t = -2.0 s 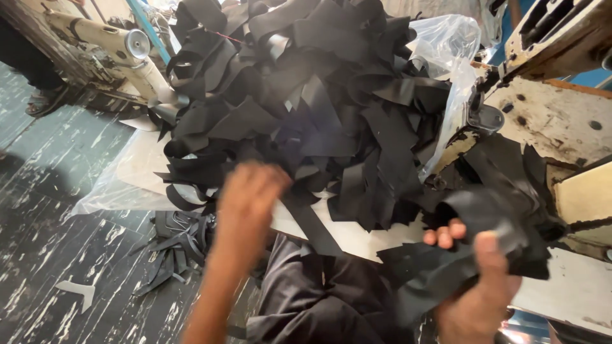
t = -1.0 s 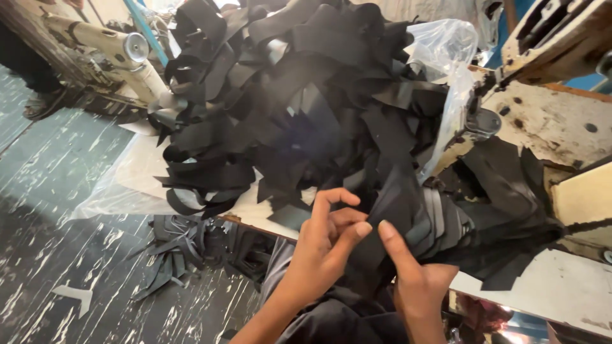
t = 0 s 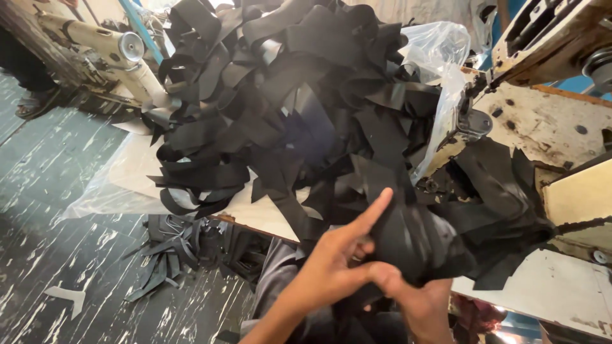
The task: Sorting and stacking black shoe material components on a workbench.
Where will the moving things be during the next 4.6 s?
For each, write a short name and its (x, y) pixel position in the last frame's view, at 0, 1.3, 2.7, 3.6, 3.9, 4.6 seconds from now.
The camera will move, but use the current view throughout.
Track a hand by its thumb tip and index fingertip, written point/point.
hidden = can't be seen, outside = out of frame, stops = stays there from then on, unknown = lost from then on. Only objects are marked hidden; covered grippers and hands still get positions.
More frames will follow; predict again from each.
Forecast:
stack of black shoe material strips: (413, 239) (426, 236) (421, 238) (417, 238) (419, 235) (475, 246)
left hand: (389, 281)/(389, 195) (334, 240)/(336, 192) (389, 252)/(351, 222) (345, 261)/(336, 239) (376, 239)/(399, 190) (309, 280)/(304, 277)
right hand: (389, 278)/(410, 233) (399, 250)/(411, 230) (399, 258)/(409, 240) (387, 246)/(393, 239) (400, 249)/(404, 237) (479, 246)/(475, 231)

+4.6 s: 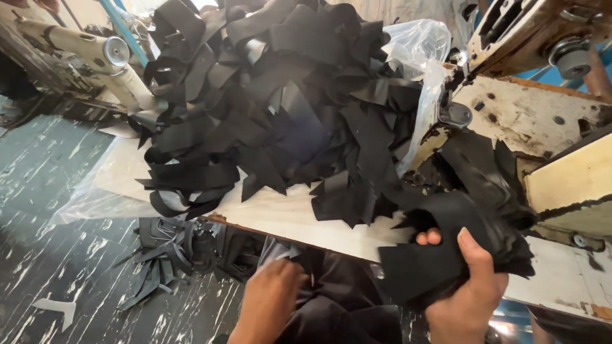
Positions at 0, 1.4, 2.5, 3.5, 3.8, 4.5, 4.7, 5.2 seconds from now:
stack of black shoe material strips: (464, 239) (453, 247) (419, 227) (415, 222) (422, 231) (477, 250) (488, 246) (540, 216)
left hand: (303, 278)/(299, 276) (342, 177)/(291, 122) (364, 298)/(355, 186) outside (379, 237)/(381, 222) (462, 273)/(456, 280) (481, 251)/(462, 263) (574, 191)/(561, 196)
right hand: (467, 240)/(463, 225) (443, 249)/(442, 232) (382, 248)/(396, 232) (409, 240)/(410, 216) (387, 263)/(395, 226) (469, 288)/(456, 251) (472, 295)/(469, 247) (513, 278)/(531, 258)

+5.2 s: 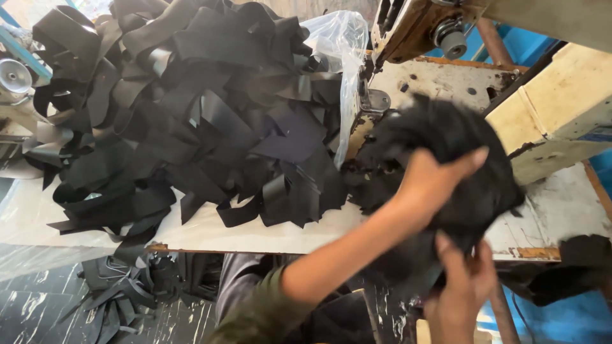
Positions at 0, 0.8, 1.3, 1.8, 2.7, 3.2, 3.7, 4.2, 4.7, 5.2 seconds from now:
stack of black shoe material strips: (454, 186) (408, 194) stops
bundle of black shoe material strips: hidden hidden (274, 191) (317, 225) (338, 213) (386, 204) (370, 207) (344, 187) (342, 161) (352, 192)
left hand: (477, 158)/(470, 163) (266, 193)/(263, 168) (259, 193)/(262, 171) (247, 177)/(233, 151) (316, 291)/(337, 202) (315, 142)/(284, 136) (281, 194)/(261, 164) (275, 187)/(267, 144) (191, 184)/(182, 122) (332, 242)/(338, 205)
right hand: (446, 246)/(458, 224) (400, 220)/(413, 207) (257, 241)/(260, 205) (321, 232)/(313, 269) (346, 211)/(335, 219) (406, 206)/(383, 186) (373, 200)/(352, 202) (319, 190)/(309, 178) (345, 153)/(316, 170) (385, 192)/(363, 194)

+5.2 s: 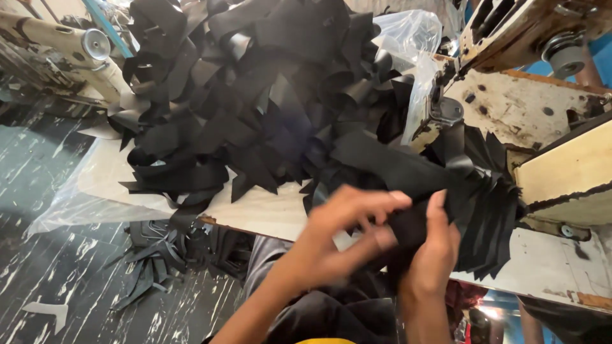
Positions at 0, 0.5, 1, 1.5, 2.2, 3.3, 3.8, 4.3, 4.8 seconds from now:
bundle of black shoe material strips: (411, 196) (470, 206) (472, 199) (408, 216) (398, 218) (456, 219) (382, 190) (382, 185) (404, 196)
left hand: (389, 242)/(402, 206) (370, 175)/(365, 146) (365, 173)/(364, 143) (406, 199)/(418, 158) (363, 191)/(375, 171) (343, 191)/(336, 175) (363, 216)/(337, 172) (342, 216)/(342, 179) (347, 226)/(342, 200)
right hand: (444, 201)/(417, 200) (539, 200)/(479, 198) (498, 193)/(474, 208) (390, 246)/(377, 245) (386, 240)/(381, 233) (436, 215)/(432, 203) (358, 195)/(369, 193) (345, 201)/(361, 202) (401, 197)/(389, 189)

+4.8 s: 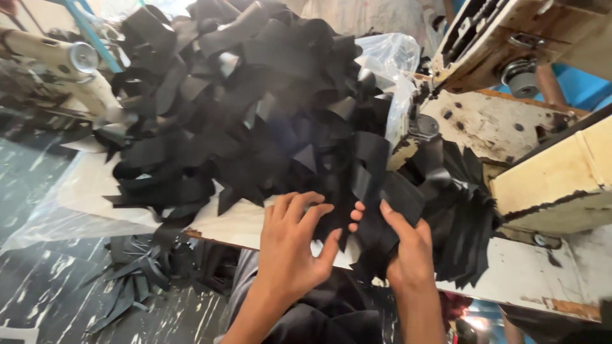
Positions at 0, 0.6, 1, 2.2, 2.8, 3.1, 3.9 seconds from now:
bundle of black shoe material strips: (390, 205) (374, 204) (396, 205) (424, 222) (402, 207) (407, 222) (424, 220)
left hand: (335, 235)/(330, 208) (359, 162)/(360, 121) (338, 111)/(348, 108) (341, 180)/(344, 146) (393, 252)/(413, 193) (365, 200)/(367, 173) (317, 203)/(306, 199)
right hand: (387, 207)/(376, 199) (373, 206)/(359, 203) (391, 209)/(386, 187) (435, 220)/(425, 212) (426, 219)/(394, 219) (404, 241)/(383, 223) (415, 218)/(406, 207)

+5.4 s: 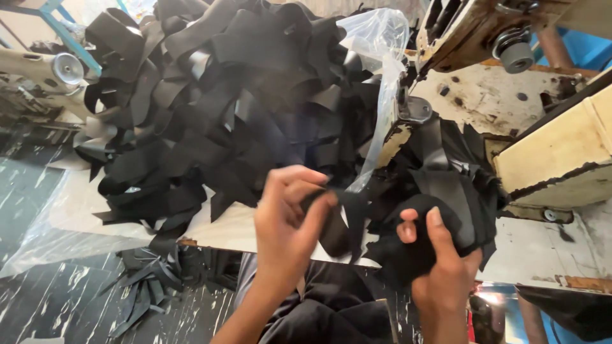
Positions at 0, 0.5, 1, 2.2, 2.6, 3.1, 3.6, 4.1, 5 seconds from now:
bundle of black shoe material strips: (435, 225) (414, 221) (435, 228) (400, 226) (371, 216) (420, 219) (418, 218) (428, 228) (424, 212)
left hand: (329, 202)/(317, 179) (321, 208)/(322, 179) (331, 215)/(306, 179) (322, 209)/(290, 202) (351, 268)/(360, 210) (296, 156)/(301, 125) (324, 178)/(332, 157) (315, 185)/(311, 186) (281, 150)/(296, 135)
right hand: (433, 216)/(427, 204) (377, 240)/(380, 235) (449, 228)/(439, 234) (388, 227)/(381, 219) (363, 247)/(360, 231) (414, 222)/(408, 218) (414, 215)/(411, 208) (425, 229)/(419, 221) (426, 221)/(425, 216)

